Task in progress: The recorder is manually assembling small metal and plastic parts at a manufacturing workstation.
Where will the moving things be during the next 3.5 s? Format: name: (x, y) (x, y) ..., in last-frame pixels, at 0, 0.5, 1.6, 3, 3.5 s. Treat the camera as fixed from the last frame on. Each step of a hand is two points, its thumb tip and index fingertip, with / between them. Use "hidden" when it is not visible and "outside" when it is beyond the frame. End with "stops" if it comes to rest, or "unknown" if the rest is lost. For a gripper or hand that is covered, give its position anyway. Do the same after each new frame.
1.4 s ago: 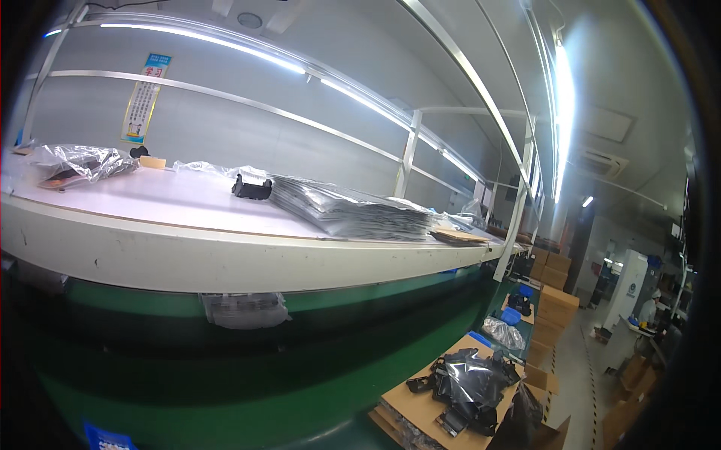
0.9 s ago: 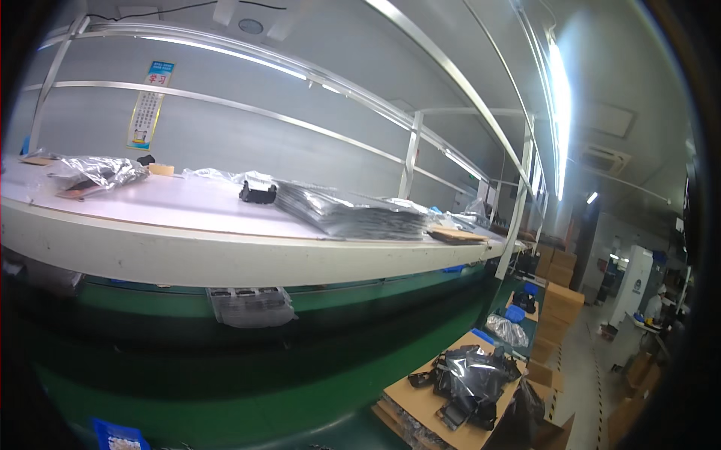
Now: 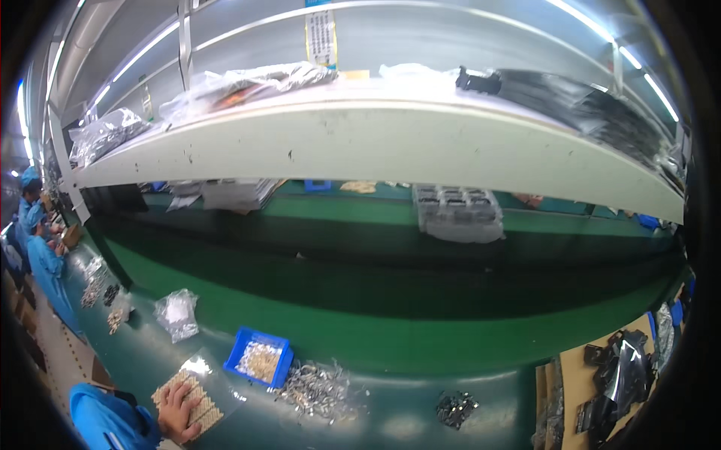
clear sheet of beige adhesive pieces: (198, 399) (198, 399) (185, 413) outside outside
left hand: (203, 431)/(196, 404) (207, 428)/(204, 402) (215, 416)/(212, 392) outside outside/(240, 444)
right hand: outside outside/(331, 428) (233, 442)/(221, 409) outside outside

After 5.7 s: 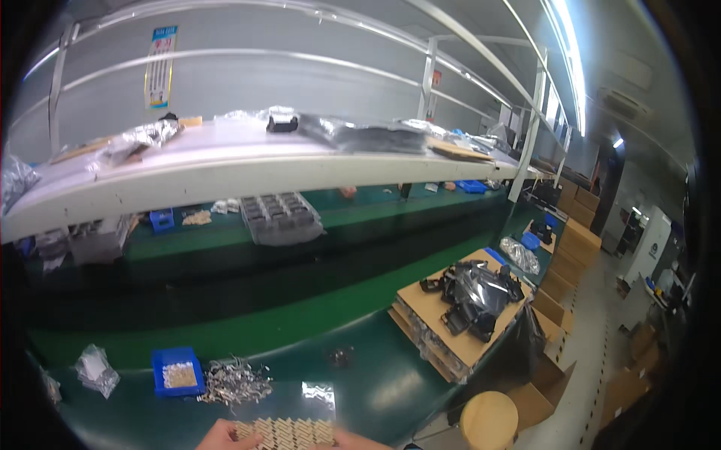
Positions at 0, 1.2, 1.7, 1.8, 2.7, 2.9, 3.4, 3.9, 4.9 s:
clear sheet of beige adhesive pieces: (293, 425) (374, 271) (379, 246) (382, 244) (368, 201) stops
blue bin of white and beige pieces: (178, 372) (178, 372) (178, 372) (178, 372) (178, 372) (178, 372) (178, 372) (178, 370) (147, 389)
left hand: (261, 439)/(259, 438) (282, 421)/(283, 417) (290, 433)/(291, 429) (289, 434)/(289, 431) (288, 435)/(289, 433) (288, 431)/(288, 429) (223, 420)/(215, 406) (174, 391)/(172, 339) (167, 400)/(127, 369)
right hand: outside/(302, 428) (375, 293)/(376, 286) (377, 249)/(379, 243) (378, 246)/(378, 242) (357, 270)/(366, 269) (333, 290)/(336, 280) (331, 395)/(333, 380) (326, 404)/(328, 398) (263, 408)/(261, 363)

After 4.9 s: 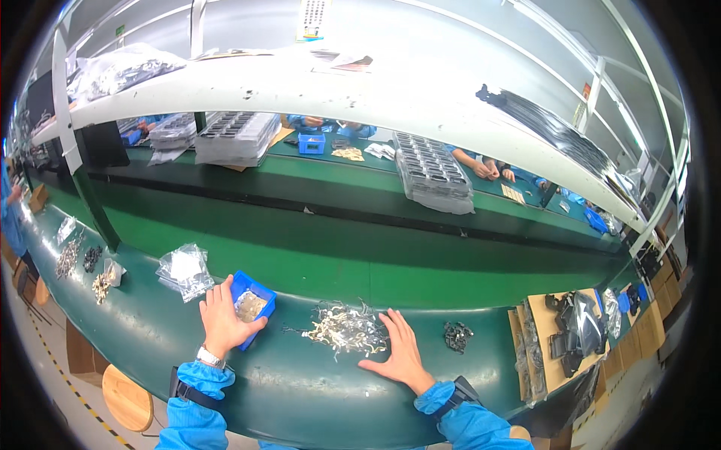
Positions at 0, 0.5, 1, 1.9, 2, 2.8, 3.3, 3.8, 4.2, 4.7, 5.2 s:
pile of small black plastic parts: (456, 335) (456, 335) (456, 335) (445, 331) (444, 331) (423, 359) (407, 370) (406, 366) (403, 372) (420, 369) (417, 368)
left hand: (262, 322)/(229, 279) (259, 326)/(227, 281) (254, 322)/(225, 276) (249, 320)/(220, 275) (249, 320)/(220, 275) (273, 414)/(271, 403) (358, 420)/(358, 417) (354, 418)/(355, 413) (359, 424)/(359, 420) (354, 419)/(354, 414) (350, 419)/(352, 413)
right hand: (362, 361)/(385, 316) (341, 350)/(362, 305) (357, 344)/(379, 306) (431, 329)/(440, 320) (431, 329)/(440, 321) (412, 360)/(420, 353) (397, 373)/(403, 362) (398, 366)/(405, 362) (396, 371)/(405, 367) (425, 365)/(438, 351) (582, 351)/(577, 361)

